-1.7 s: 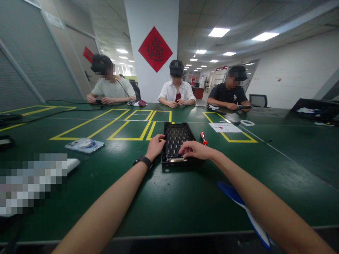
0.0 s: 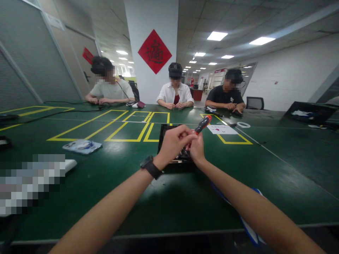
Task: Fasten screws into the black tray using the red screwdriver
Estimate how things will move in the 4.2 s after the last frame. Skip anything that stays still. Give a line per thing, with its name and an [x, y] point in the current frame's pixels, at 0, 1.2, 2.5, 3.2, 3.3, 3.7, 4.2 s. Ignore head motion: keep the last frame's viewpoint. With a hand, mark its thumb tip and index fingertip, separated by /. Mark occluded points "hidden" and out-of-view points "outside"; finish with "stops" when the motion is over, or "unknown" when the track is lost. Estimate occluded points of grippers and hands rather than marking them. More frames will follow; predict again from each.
red and black screwdriver: [198, 130] [189, 130] stops
left hand: [198, 138]/[194, 138] [183, 151]/[184, 151] [183, 151]/[180, 151] [182, 151]/[183, 153] [183, 152]/[181, 152] [183, 152]/[184, 154] [182, 150]/[182, 152]
right hand: [194, 132]/[192, 132] [190, 134]/[185, 131] stops

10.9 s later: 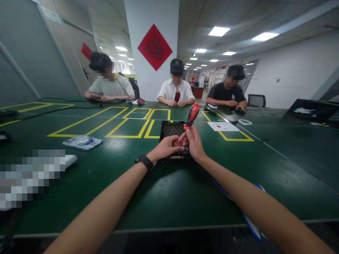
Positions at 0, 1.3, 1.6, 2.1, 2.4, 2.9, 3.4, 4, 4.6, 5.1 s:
red and black screwdriver: [188, 126] [195, 137] [195, 137] [195, 136] [195, 136] [195, 136] [195, 136] [196, 137] [197, 138] [199, 122]
left hand: [184, 148]/[182, 146] [175, 144]/[179, 145] [175, 144]/[179, 146] [176, 144]/[179, 146] [176, 144]/[179, 147] [176, 144]/[178, 147] [177, 144]/[179, 147] [177, 145]/[182, 148] [177, 150]/[184, 154] [181, 145]/[185, 146]
right hand: [189, 130]/[185, 127] [195, 137]/[199, 138] [181, 142]/[181, 141] [181, 146]/[180, 145] [182, 153]/[180, 153] [182, 154]/[182, 151] [182, 154]/[183, 149] [192, 140]/[190, 139] [195, 141]/[200, 144] [195, 129]/[192, 129]

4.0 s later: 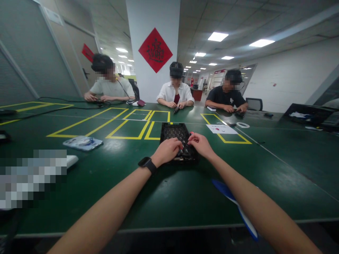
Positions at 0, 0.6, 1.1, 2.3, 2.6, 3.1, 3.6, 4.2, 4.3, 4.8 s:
red and black screwdriver: [196, 140] [196, 140] [199, 126] [191, 131] stops
left hand: [177, 147]/[182, 150] [177, 152]/[183, 156] [181, 147]/[185, 148] [185, 151]/[183, 153] [185, 151]/[186, 153] [187, 154]/[184, 152] [187, 153]/[184, 150] stops
right hand: [191, 142]/[190, 142] [195, 143]/[199, 147] [195, 132]/[192, 132] [186, 139]/[186, 141] [187, 139]/[182, 139] [185, 140]/[184, 141] [186, 139]/[185, 139] [187, 138]/[183, 136] stops

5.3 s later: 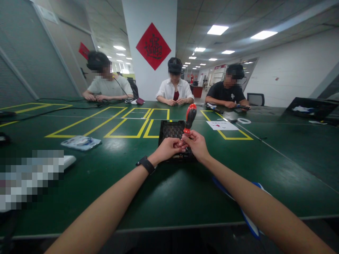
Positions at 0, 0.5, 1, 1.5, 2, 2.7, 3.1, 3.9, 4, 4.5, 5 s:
left hand: [186, 151]/[179, 151] [185, 149]/[186, 148] [185, 149]/[185, 149] [186, 150]/[183, 148] [184, 149]/[184, 150] [186, 150]/[184, 148] [185, 149]/[186, 148] [183, 149]/[185, 151] [183, 149]/[186, 149] stops

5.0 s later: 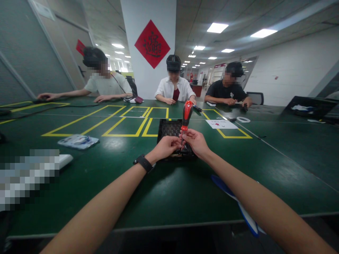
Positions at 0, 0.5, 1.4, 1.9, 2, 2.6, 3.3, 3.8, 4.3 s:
red and black screwdriver: [185, 126] [185, 126] [187, 126] [156, 105] [148, 111] [151, 129] [153, 131] [154, 130] [154, 128]
black tray: [174, 138] [174, 138] [174, 138] [174, 138] [174, 138] [175, 138] [234, 132] [262, 150] [258, 149]
left hand: [182, 147]/[185, 147] [184, 148]/[184, 147] [183, 143]/[183, 146] [155, 123]/[156, 127] [146, 127]/[148, 130] [148, 138]/[146, 140] [153, 139]/[150, 146] [153, 139]/[151, 146] [154, 137]/[152, 143]
right hand: [183, 136]/[182, 133] [182, 137]/[183, 133] [183, 135]/[184, 132] [194, 128]/[193, 130] [194, 130]/[194, 132] [190, 137]/[189, 136] [251, 130]/[253, 131] [282, 147]/[280, 149] [279, 147]/[280, 148]

